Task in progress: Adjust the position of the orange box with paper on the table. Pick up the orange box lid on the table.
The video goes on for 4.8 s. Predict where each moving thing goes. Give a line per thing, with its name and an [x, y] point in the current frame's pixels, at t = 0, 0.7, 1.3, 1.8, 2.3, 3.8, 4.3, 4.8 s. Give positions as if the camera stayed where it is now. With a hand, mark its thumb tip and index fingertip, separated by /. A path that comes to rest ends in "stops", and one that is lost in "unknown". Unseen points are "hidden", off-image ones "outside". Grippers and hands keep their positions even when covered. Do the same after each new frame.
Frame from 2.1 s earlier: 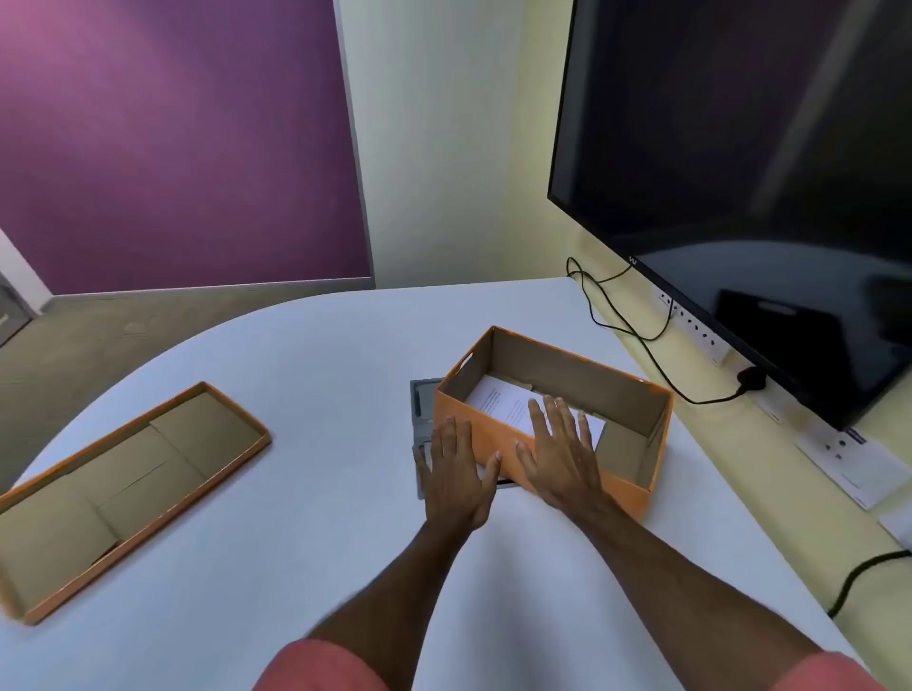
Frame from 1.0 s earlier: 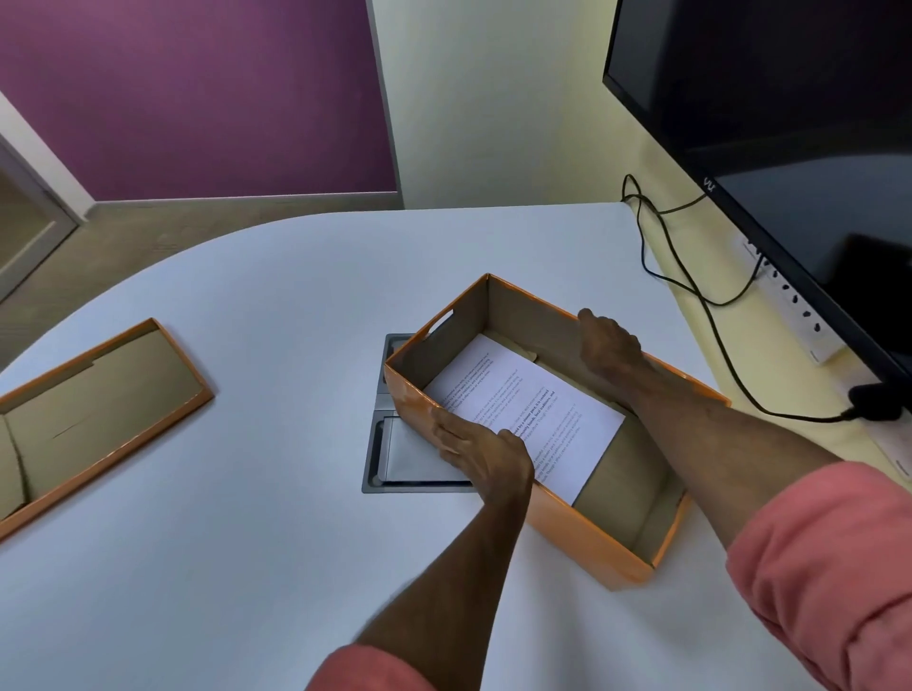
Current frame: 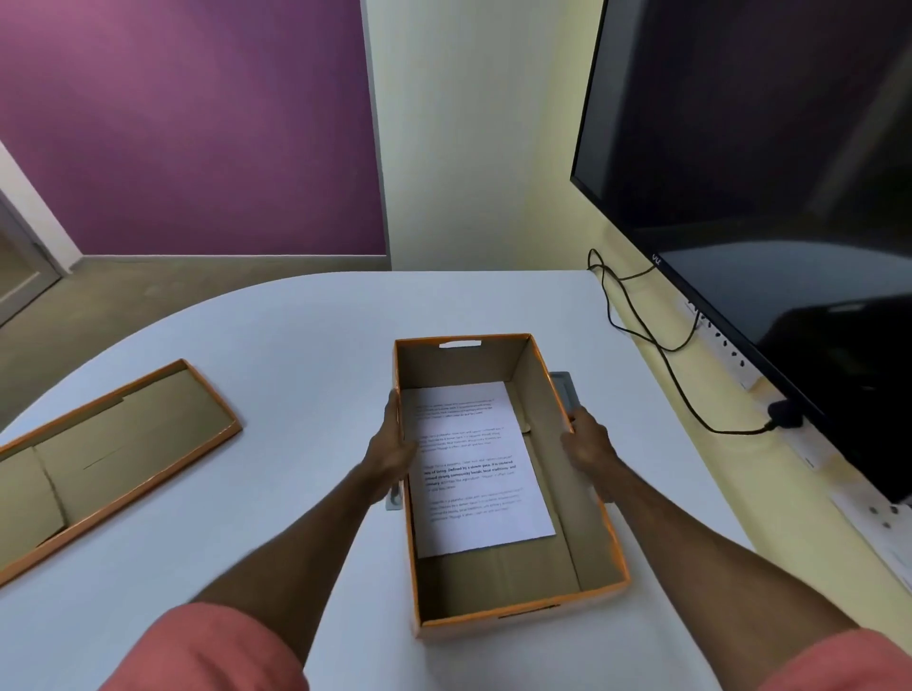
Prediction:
orange cardboard box: [496, 482] [417, 616] [436, 621] [434, 613] [448, 506] stops
orange box lid: [93, 463] [93, 463] [93, 463] [93, 463] [93, 463] [120, 463] [135, 472] [155, 476]
left hand: [440, 426]/[406, 384] [307, 575]/[284, 506] [318, 596]/[306, 535] [320, 588]/[296, 533] [179, 544]/[168, 486] [38, 514]/[39, 488] [76, 528]/[63, 501] [53, 476]/[46, 449]
right hand: [570, 439]/[565, 434] [493, 589]/[495, 566] [516, 612]/[519, 580] [492, 572]/[522, 543] [306, 504]/[353, 456] [63, 504]/[120, 462] [126, 511]/[159, 461] [162, 482]/[188, 437]

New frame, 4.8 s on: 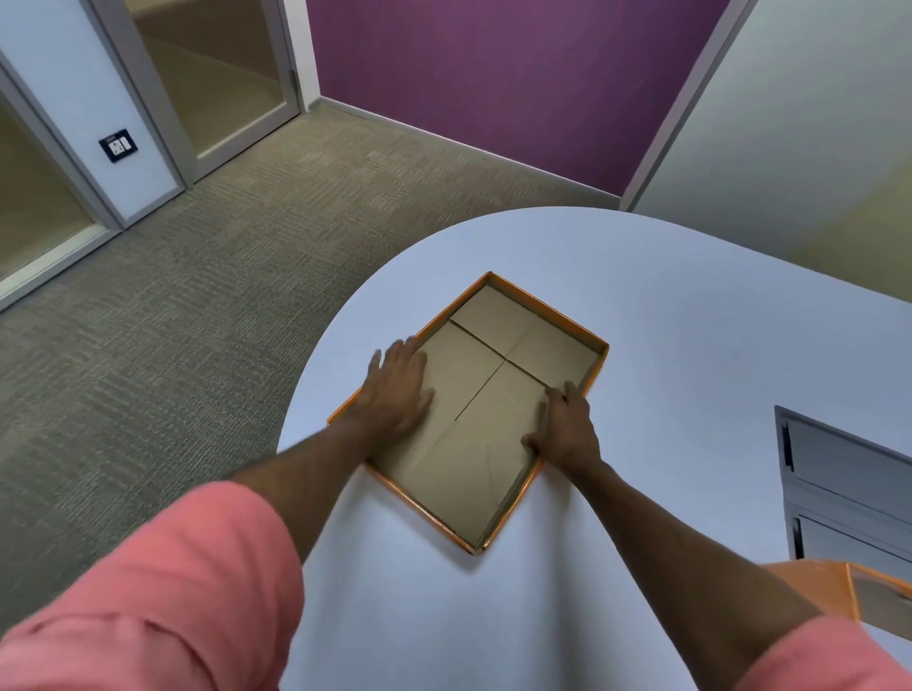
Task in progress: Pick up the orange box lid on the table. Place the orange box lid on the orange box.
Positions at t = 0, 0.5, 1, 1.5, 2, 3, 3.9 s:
orange box lid: [473, 403] [486, 403] [541, 392] [836, 470] outside outside outside
left hand: [431, 385]/[419, 347] [425, 370]/[413, 353] [449, 355]/[448, 337] [698, 395]/[700, 336] outside outside outside
right hand: [526, 436]/[554, 392] [558, 445]/[575, 427] [651, 416]/[665, 386] outside outside outside outside

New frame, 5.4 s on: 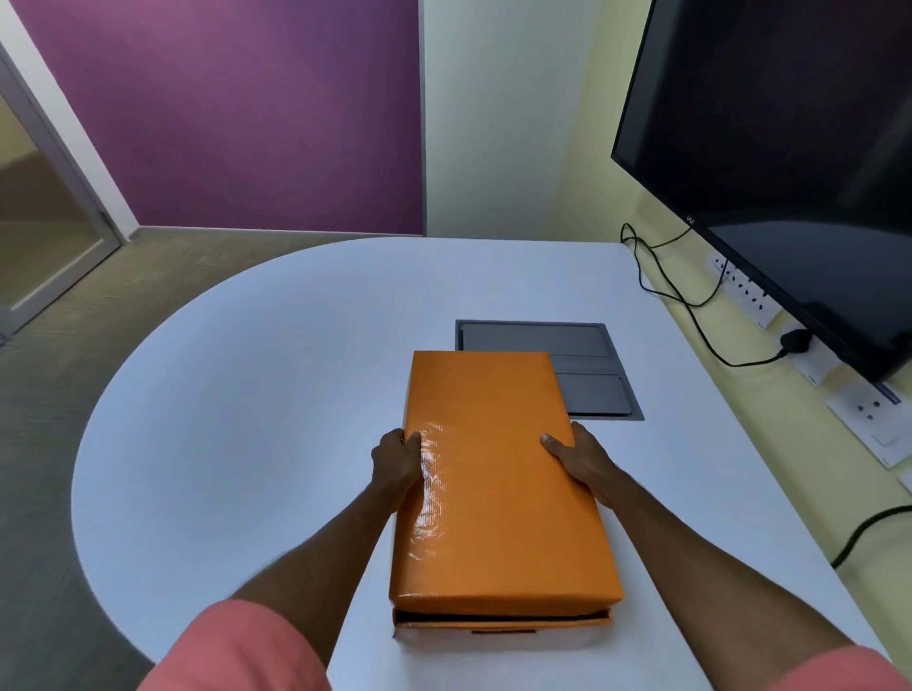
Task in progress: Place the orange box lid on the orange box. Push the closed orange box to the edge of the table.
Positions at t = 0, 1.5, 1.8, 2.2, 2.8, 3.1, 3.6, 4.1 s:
orange cardboard box: [502, 627] [502, 627] [502, 627] [502, 627] [502, 627] [496, 647] [501, 638] [657, 628]
orange box lid: [494, 477] [491, 489] [492, 485] [493, 488] [495, 489] [495, 492] [508, 484] [642, 473]
left hand: [413, 434]/[414, 444] [429, 497]/[399, 486] [450, 449]/[414, 413] [464, 445]/[430, 407] [446, 461]/[413, 424] [453, 477]/[415, 434] [472, 459]/[433, 417] [607, 450]/[554, 409]
right hand: [540, 433]/[561, 426] [537, 494]/[585, 470] [502, 434]/[546, 394] [487, 441]/[526, 397] [510, 469]/[545, 418] [513, 487]/[547, 439] [532, 472]/[573, 428] [671, 466]/[699, 424]

